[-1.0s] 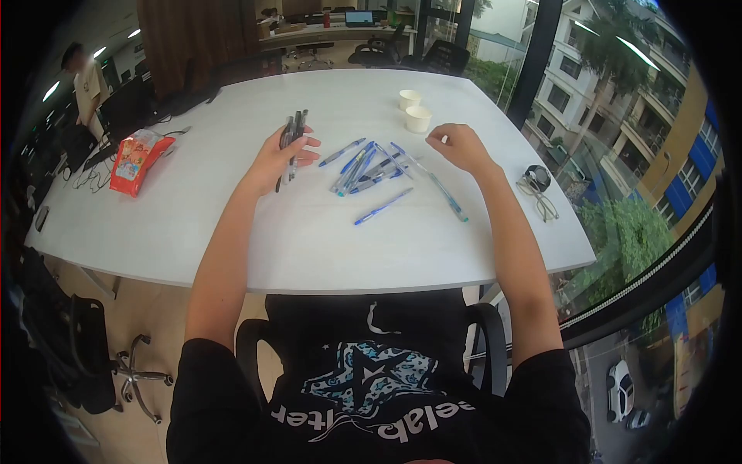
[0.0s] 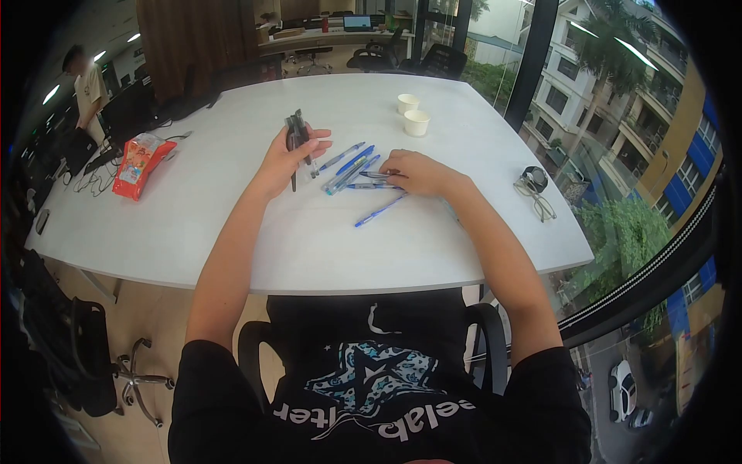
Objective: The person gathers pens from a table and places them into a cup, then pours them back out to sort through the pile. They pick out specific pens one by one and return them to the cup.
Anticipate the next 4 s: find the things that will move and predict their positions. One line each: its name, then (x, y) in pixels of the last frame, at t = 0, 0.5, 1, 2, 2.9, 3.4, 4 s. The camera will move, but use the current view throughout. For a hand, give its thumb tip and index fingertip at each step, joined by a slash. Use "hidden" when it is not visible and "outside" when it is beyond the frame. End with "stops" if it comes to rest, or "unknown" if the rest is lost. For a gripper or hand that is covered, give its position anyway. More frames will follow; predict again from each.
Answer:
bunch of black pens: (298, 144) (301, 139) (299, 149) (289, 141) (324, 143) (269, 138) (358, 148)
black pen with clear barrel: hidden hidden hidden (424, 178) (342, 172) hidden hidden
black pen with clear barrel: (380, 175) (392, 172) (392, 171) (395, 172) (395, 172) (395, 172) hidden
left hand: (314, 135)/(311, 130) (318, 140)/(323, 137) (312, 146)/(316, 143) (302, 130)/(303, 130) (344, 141)/(340, 150) (289, 126)/(287, 138) (372, 182)/(367, 177)
right hand: (391, 181)/(384, 176) (396, 169)/(392, 161) (396, 163)/(395, 160) (408, 153)/(410, 152) (350, 169)/(352, 170) (390, 157)/(393, 158) (334, 157)/(323, 156)

